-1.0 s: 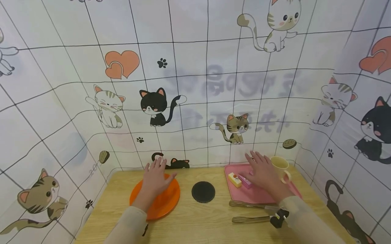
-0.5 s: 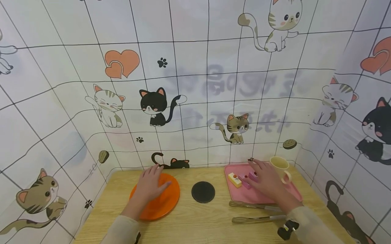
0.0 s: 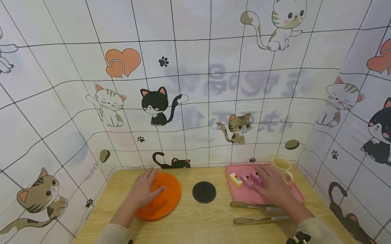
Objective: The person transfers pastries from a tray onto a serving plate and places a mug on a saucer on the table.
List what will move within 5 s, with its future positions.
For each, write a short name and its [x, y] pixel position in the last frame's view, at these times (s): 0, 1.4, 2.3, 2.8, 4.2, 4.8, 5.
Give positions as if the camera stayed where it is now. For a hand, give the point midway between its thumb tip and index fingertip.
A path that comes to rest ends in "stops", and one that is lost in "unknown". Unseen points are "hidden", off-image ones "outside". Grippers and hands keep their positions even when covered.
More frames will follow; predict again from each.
left hand: [164, 178] [148, 195] [145, 202] [145, 204] unknown
right hand: [255, 176] [270, 197] [273, 208] [274, 212] [275, 215] [273, 214] [273, 213]

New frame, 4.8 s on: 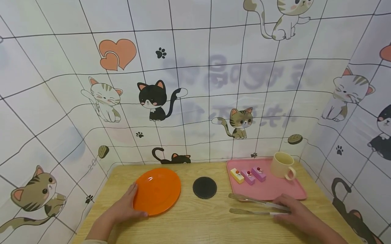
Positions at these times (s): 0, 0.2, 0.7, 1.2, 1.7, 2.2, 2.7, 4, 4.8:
metal tongs: [260, 207] [260, 203] [261, 194] [260, 189] [259, 189] [258, 188] [257, 188] [256, 187] [249, 185]
yellow cake slice: [237, 176] [237, 176] [237, 176] [237, 176] [237, 176] [237, 176] [237, 176] [235, 172] [228, 171]
right hand: [274, 211] [274, 210] [275, 204] [273, 201] [274, 201] [272, 201] [272, 201] [271, 201] [264, 199]

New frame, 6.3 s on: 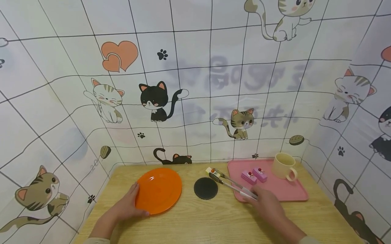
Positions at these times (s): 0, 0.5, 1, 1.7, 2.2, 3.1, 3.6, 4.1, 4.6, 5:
metal tongs: [233, 185] [226, 183] [216, 183] [202, 182] [193, 181] [183, 181] stops
yellow cake slice: [213, 173] [205, 172] [196, 173] [181, 174] [173, 174] [164, 177] stops
right hand: [250, 199] [241, 196] [233, 194] [218, 192] [209, 190] [198, 189] stops

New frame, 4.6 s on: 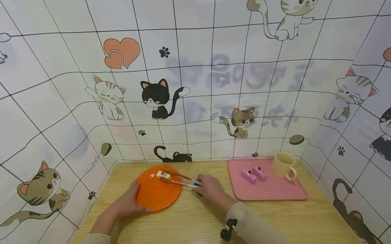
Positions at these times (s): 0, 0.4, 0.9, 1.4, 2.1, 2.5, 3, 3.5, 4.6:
metal tongs: [182, 180] [184, 179] [193, 179] [203, 178] [223, 176] [234, 177] [245, 179] [256, 182] [270, 183]
right hand: [197, 188] [199, 188] [207, 188] [218, 187] [236, 186] [246, 185] [257, 188] [269, 193] [283, 194]

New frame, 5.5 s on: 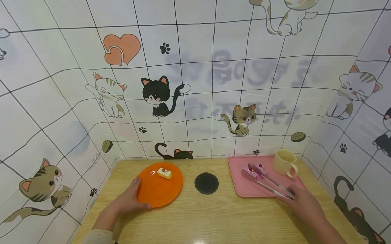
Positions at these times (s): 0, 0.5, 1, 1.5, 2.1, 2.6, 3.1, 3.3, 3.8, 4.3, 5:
metal tongs: [270, 182] [269, 183] [269, 183] [268, 183] [265, 184] [260, 182] [251, 183] [248, 183] [240, 183] [231, 182] [217, 183]
pink cake slice: [249, 174] [250, 173] [250, 172] [249, 171] [246, 171] [241, 171] [232, 172] [228, 172] [220, 174] [211, 174] [197, 175]
right hand: [285, 196] [284, 197] [284, 198] [284, 198] [281, 196] [275, 196] [268, 195] [264, 195] [256, 195] [247, 194] [234, 192]

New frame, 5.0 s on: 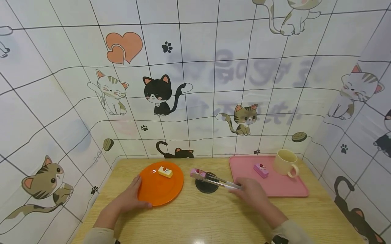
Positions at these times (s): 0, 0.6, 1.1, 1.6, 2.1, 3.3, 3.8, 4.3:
metal tongs: [218, 182] [205, 183] [195, 184] [187, 183] [180, 180] [171, 180] stops
pink cake slice: [198, 174] [184, 177] [175, 180] [168, 178] [161, 176] [154, 178] stops
right hand: [235, 190] [220, 191] [211, 192] [203, 190] [196, 188] [187, 186] stops

